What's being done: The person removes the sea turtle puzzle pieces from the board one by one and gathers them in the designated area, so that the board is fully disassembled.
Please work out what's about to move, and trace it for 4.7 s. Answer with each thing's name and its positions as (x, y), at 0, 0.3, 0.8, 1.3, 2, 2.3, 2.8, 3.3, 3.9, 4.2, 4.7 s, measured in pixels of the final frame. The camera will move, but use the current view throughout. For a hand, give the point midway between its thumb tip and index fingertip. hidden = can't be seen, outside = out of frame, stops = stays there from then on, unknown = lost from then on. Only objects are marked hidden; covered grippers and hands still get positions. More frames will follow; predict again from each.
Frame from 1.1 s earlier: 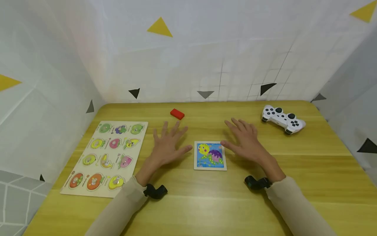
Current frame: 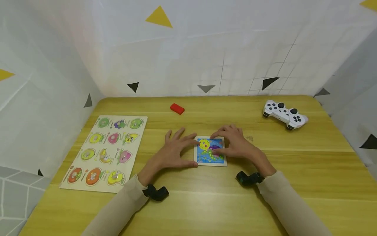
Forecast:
yellow and blue turtle head corner piece: (202, 142) (204, 138) (205, 137) (205, 137) (205, 137) (204, 137) (205, 138) (205, 138) (204, 137) (203, 136) (207, 127)
right hand: (215, 146) (216, 146) (214, 145) (211, 138) (212, 137) (211, 137) (211, 137) (209, 136) (208, 136) (208, 135) (212, 124)

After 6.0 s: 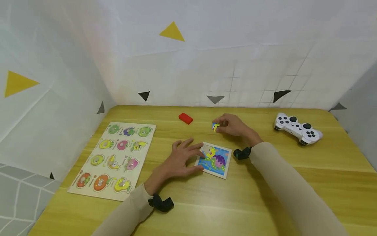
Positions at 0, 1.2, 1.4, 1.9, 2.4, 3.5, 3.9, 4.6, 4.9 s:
yellow and blue turtle head corner piece: (216, 127) (210, 121) stops
right hand: (219, 126) (213, 120) (213, 119) (220, 125) (218, 147) (214, 150) stops

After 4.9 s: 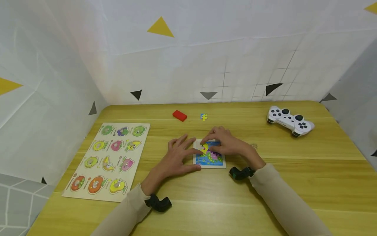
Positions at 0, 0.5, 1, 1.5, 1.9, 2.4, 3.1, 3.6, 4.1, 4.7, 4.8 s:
yellow and blue puzzle edge piece: (207, 146) (208, 146) (208, 145) (208, 145) (208, 144) (208, 144) (208, 144) (212, 137) (217, 130) (219, 125) (219, 124)
right hand: (209, 147) (211, 146) (213, 145) (211, 146) (212, 145) (211, 146) (211, 145) (216, 137) (222, 130) (224, 125) (224, 124)

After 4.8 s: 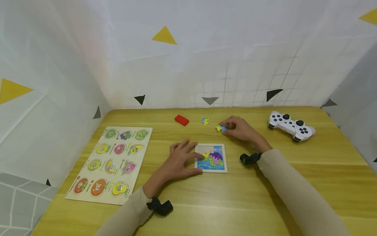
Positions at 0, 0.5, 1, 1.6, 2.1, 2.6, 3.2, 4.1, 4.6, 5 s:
yellow and blue puzzle edge piece: (220, 128) (220, 126) (219, 125) (217, 122) stops
right hand: (225, 128) (224, 126) (224, 125) (222, 122) (222, 121) (222, 121) (223, 118) (222, 144) (220, 154) (220, 154)

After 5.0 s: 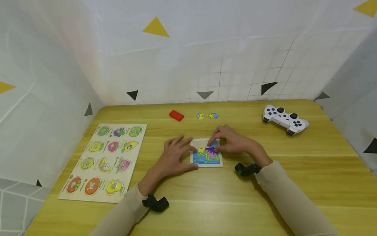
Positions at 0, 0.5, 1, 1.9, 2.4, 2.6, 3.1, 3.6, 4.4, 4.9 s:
blue and purple puzzle corner piece: (214, 144) (214, 144) (214, 144) (213, 143) (213, 143) (213, 143) (214, 143) (217, 138) (227, 127) (230, 121)
right hand: (216, 149) (216, 149) (216, 150) (215, 145) (215, 146) (216, 145) (216, 144) (219, 138) (230, 126) (232, 120)

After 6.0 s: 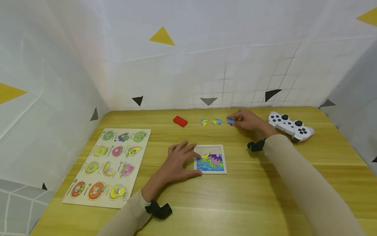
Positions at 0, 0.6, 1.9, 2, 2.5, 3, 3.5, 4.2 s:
right hand: (234, 120) (233, 120) (234, 120) (232, 122) (224, 136) (215, 148) (210, 156) (208, 158)

